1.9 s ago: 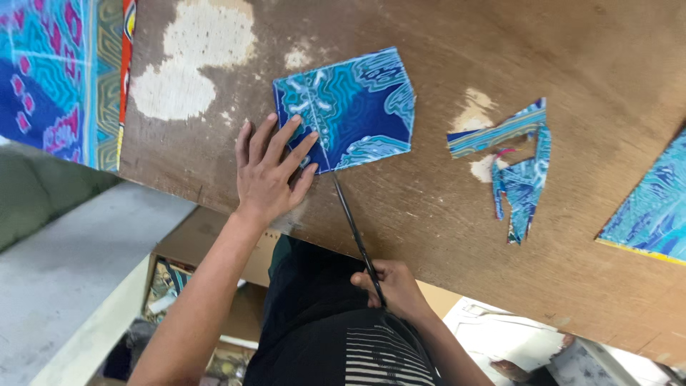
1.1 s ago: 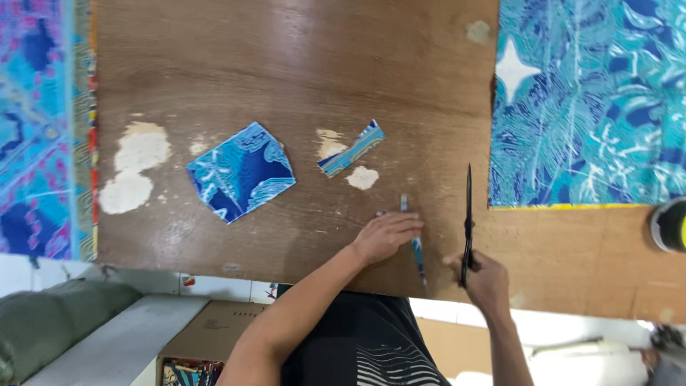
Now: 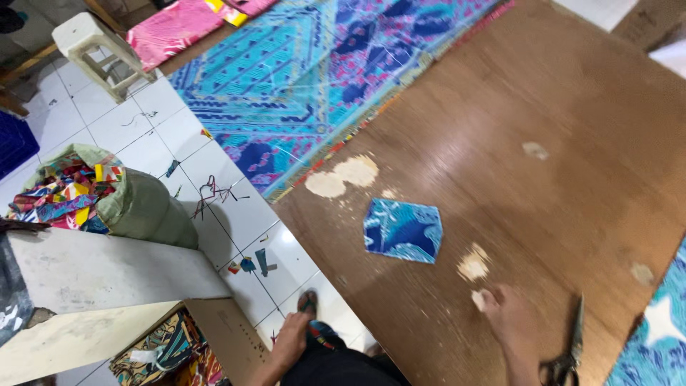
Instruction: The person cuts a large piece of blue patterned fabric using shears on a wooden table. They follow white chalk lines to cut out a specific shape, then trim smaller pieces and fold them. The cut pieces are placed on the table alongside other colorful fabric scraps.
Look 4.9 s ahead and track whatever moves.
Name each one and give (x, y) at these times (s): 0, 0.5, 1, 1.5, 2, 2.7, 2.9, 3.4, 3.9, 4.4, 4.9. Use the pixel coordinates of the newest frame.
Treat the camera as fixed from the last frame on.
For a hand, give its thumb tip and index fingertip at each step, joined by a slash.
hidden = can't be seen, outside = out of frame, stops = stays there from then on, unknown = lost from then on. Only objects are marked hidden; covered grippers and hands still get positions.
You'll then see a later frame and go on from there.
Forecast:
blue pocket-shaped fabric piece: (402, 231) (374, 224) (316, 174) (178, 65) (183, 22) (172, 18) (172, 21) (173, 19) (175, 32) (175, 39) outside
blue fabric offcuts: (318, 336) (143, 263) hidden hidden hidden hidden hidden hidden hidden hidden hidden
yellow and pink fabric strip: hidden (221, 9) (221, 9) (221, 9) (221, 9) (221, 9) (206, 5) outside outside stops
left hand: (302, 329)/(311, 320) (161, 281)/(167, 265) (160, 230)/(156, 218) (188, 100)/(210, 104) (186, 36)/(200, 43) (157, 22)/(161, 27) (155, 24)/(159, 26) (153, 17)/(160, 21) (155, 26)/(159, 30) (153, 29)/(159, 33) outside
right hand: (486, 298)/(495, 292) (406, 225)/(432, 217) (347, 177)/(359, 174) (202, 71)/(214, 57) (252, 69)/(265, 66) (213, 7)/(228, 15) (219, 7)/(229, 18) outside outside outside outside

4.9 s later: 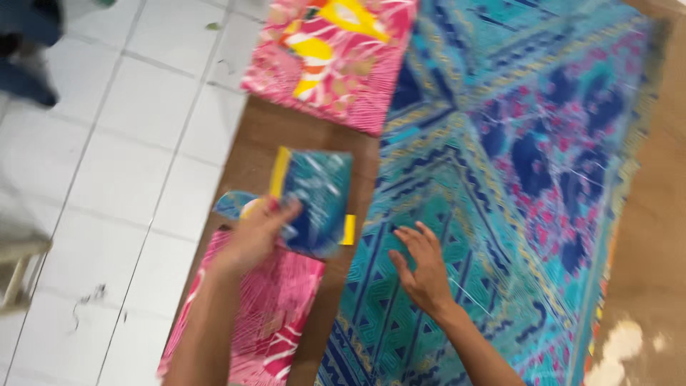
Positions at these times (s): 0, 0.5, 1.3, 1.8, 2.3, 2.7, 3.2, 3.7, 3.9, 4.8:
blue pocket-shaped fabric piece: (312, 200) (291, 151) (291, 151) (291, 151) (291, 151) (291, 151) (291, 151) hidden hidden hidden
large blue patterned fabric with chalk lines: (498, 182) (498, 182) (469, 212) (465, 201) (469, 197) (465, 186) (460, 189) (476, 223) (510, 234) (505, 263)
red and yellow patterned fabric: (603, 289) (603, 289) (603, 358) (592, 340) (604, 319) (601, 285) (611, 276) (659, 342) outside (684, 297)
left hand: (295, 209)/(302, 211) (324, 222)/(311, 198) (507, 321)/(512, 300) (604, 346)/(608, 316) (609, 346)/(606, 322) (553, 307)/(551, 280) (548, 297)/(543, 270) (539, 304)/(537, 278) (502, 324)/(489, 297) outside
right hand: (391, 255)/(396, 234) (463, 336)/(471, 318) (652, 311)/(669, 294) (609, 190)/(621, 163) (618, 178)/(619, 167) (596, 117)/(605, 93) (587, 89)/(595, 81) (588, 209)/(602, 181) (628, 369)/(636, 340) outside

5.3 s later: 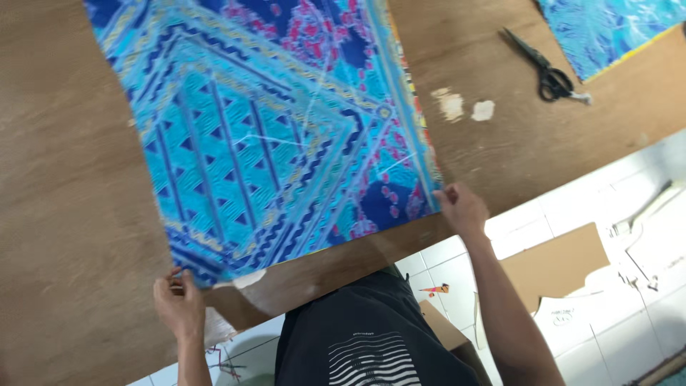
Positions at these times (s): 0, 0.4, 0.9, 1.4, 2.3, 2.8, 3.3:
large blue patterned fabric with chalk lines: (273, 118) (290, 102) (295, 86) (308, 75) (312, 44) (370, 14) (375, 2)
red and yellow patterned fabric: (413, 96) (423, 85) stops
left hand: (191, 269)/(185, 271) (342, 229)/(338, 231) (381, 224)/(376, 227) (387, 220)/(381, 223) (178, 182)/(193, 175) (30, 22)/(51, 12) outside
right hand: (438, 194)/(449, 195) (441, 187)/(455, 190) (437, 161)/(450, 161) (439, 144)/(450, 139) outside outside outside

